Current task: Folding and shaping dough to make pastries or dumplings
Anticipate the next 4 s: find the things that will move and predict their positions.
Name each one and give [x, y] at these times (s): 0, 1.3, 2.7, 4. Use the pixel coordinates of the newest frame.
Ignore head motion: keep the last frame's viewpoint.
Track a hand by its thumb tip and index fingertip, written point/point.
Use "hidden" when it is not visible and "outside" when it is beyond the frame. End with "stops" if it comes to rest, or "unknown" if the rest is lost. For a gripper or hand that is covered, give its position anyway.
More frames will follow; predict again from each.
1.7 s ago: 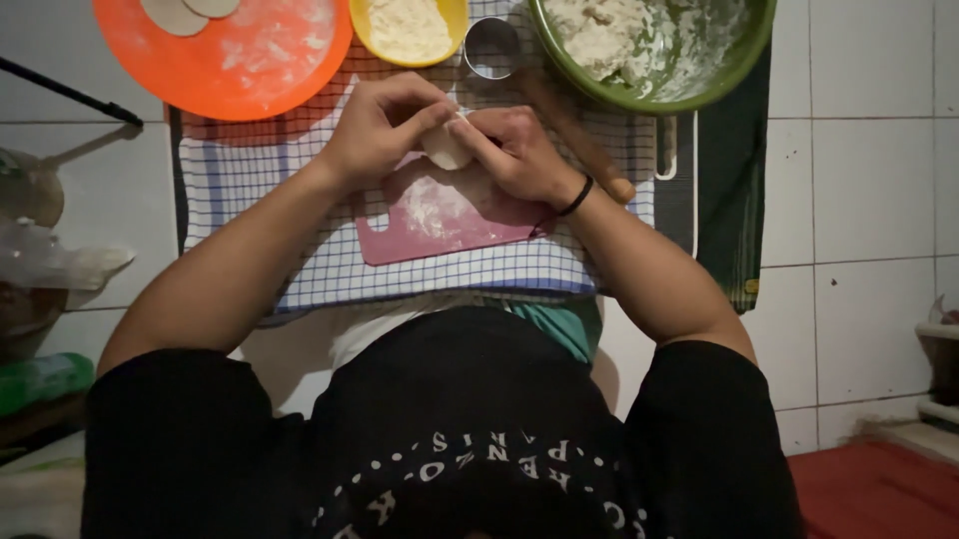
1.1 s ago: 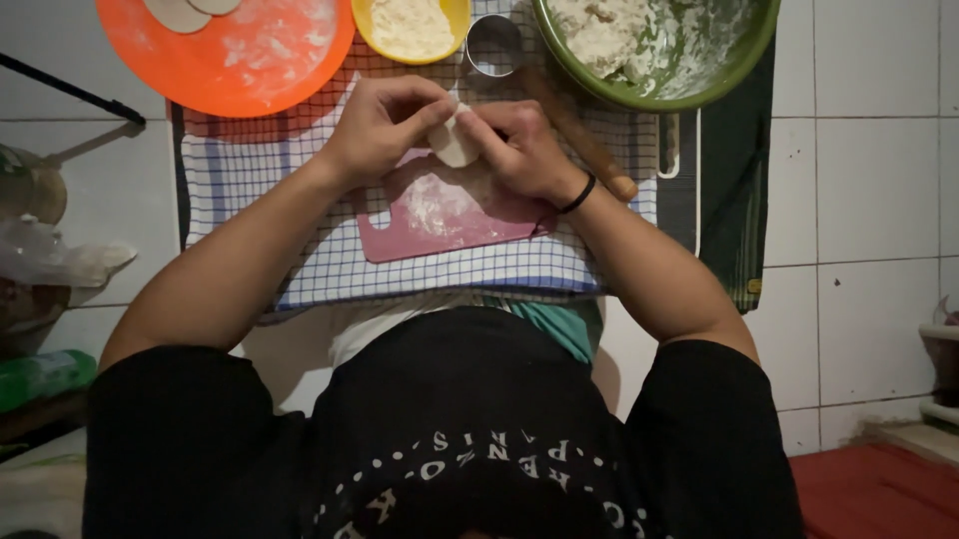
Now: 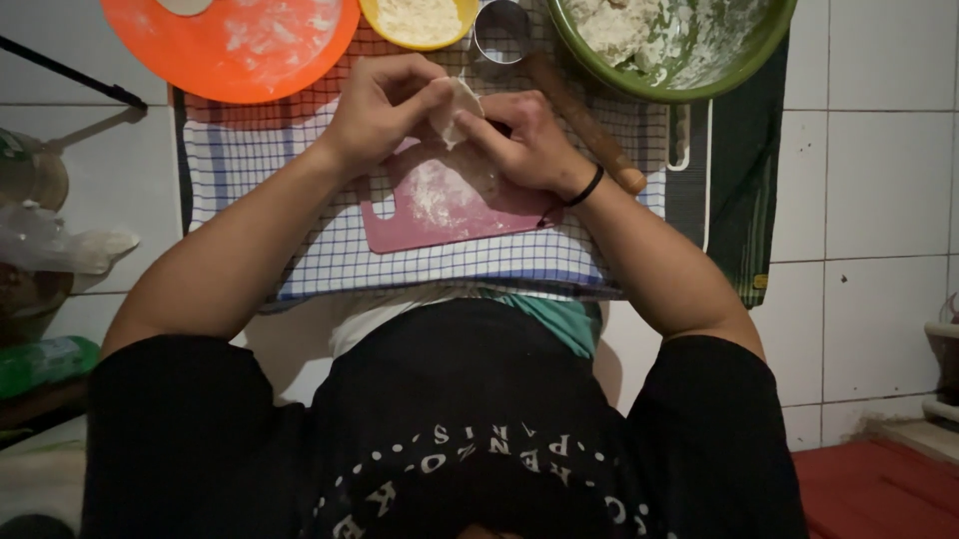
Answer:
left hand: [446, 94]/[452, 95] [459, 120]/[460, 103] [454, 119]/[462, 103] [449, 108]/[449, 104]

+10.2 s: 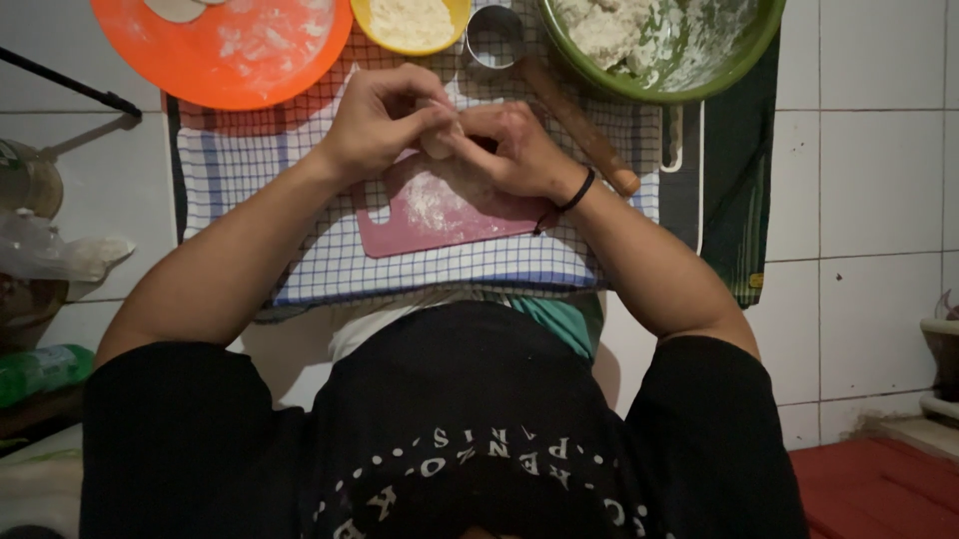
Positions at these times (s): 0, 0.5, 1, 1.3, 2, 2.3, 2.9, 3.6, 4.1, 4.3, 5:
round white dough wrapper: [439, 132] [439, 123] [442, 124] [443, 121] [449, 121] [448, 116] [449, 118] [449, 122] [449, 118] [445, 109] [446, 101]

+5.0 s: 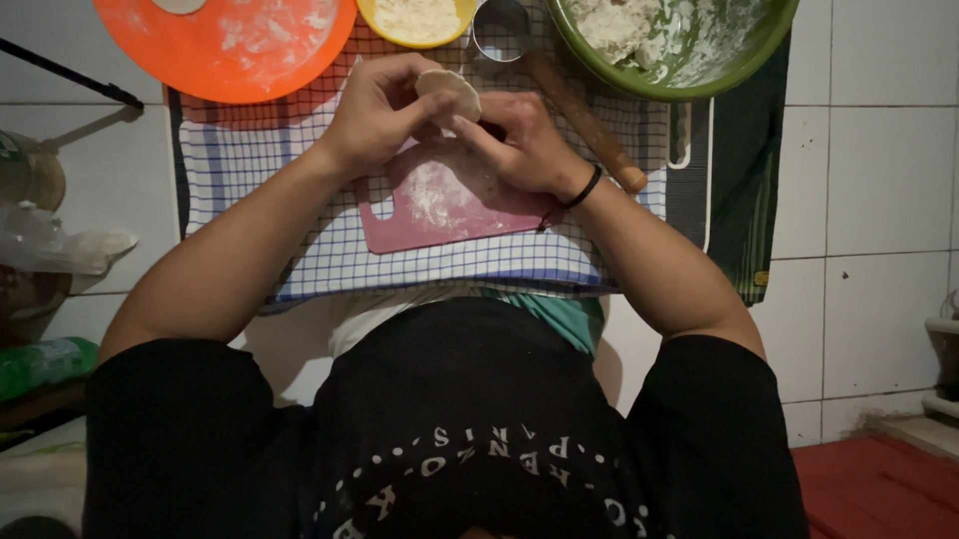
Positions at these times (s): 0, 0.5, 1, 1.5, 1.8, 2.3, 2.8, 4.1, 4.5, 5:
right hand: [460, 129]/[454, 130] [460, 126]/[462, 137] [459, 128]/[453, 133] [458, 129]/[459, 136] [459, 133]/[464, 135] [460, 131]/[466, 140] [461, 132]/[465, 141] [462, 135]/[473, 142] [457, 138]/[455, 136] [464, 137]/[474, 144]

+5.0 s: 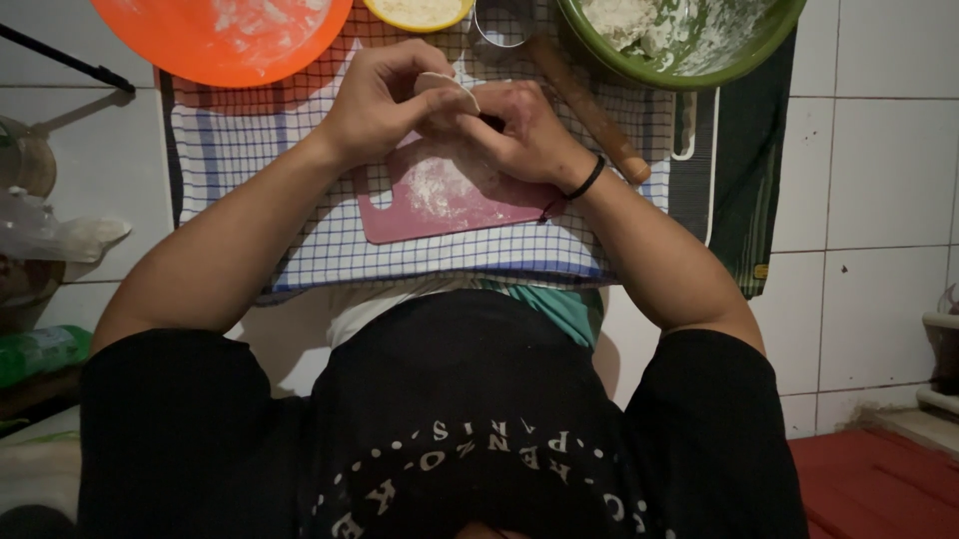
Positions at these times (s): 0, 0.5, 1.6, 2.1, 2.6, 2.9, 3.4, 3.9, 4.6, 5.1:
left hand: [456, 99]/[451, 90] [454, 104]/[452, 87] [449, 81]/[450, 86] [449, 82]/[451, 86] [447, 77]/[448, 78] [448, 89]/[448, 75] [454, 94]/[449, 89] [450, 101]/[452, 75] [452, 99]/[452, 63] [450, 101]/[450, 57]
right hand: [464, 126]/[474, 133] [452, 126]/[471, 136] [453, 124]/[458, 127] [460, 116]/[468, 132] [460, 115]/[468, 127] [458, 122]/[456, 120] [459, 119]/[475, 137] [456, 127]/[474, 135] [454, 125]/[469, 139] [455, 130]/[454, 137]

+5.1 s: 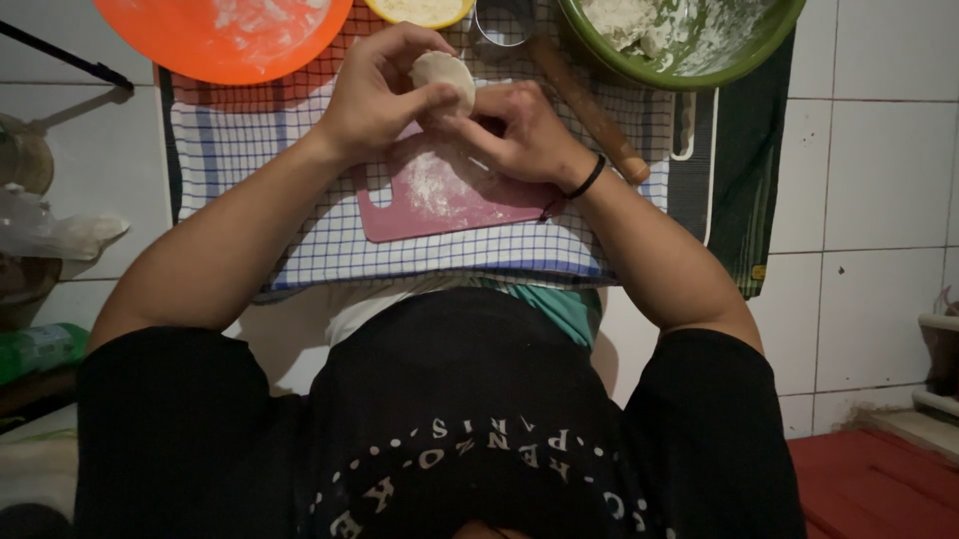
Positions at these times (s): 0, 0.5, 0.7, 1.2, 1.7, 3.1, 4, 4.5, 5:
round white dough wrapper: [444, 82] [451, 89] [452, 96] [457, 97] [457, 109] [453, 108] [462, 99] stops
left hand: [450, 99]/[450, 54] [445, 76]/[447, 77] [447, 81]/[449, 81] [443, 76]/[447, 83] [453, 95]/[456, 92] [446, 87]/[453, 74] [449, 89]/[456, 82] [444, 75]/[450, 74] [446, 86]/[457, 67]
right hand: [455, 128]/[454, 135] [454, 131]/[461, 139] [455, 124]/[464, 136] [460, 114]/[479, 132] [459, 118]/[472, 136] [456, 120]/[469, 131] [475, 92]/[478, 125] stops

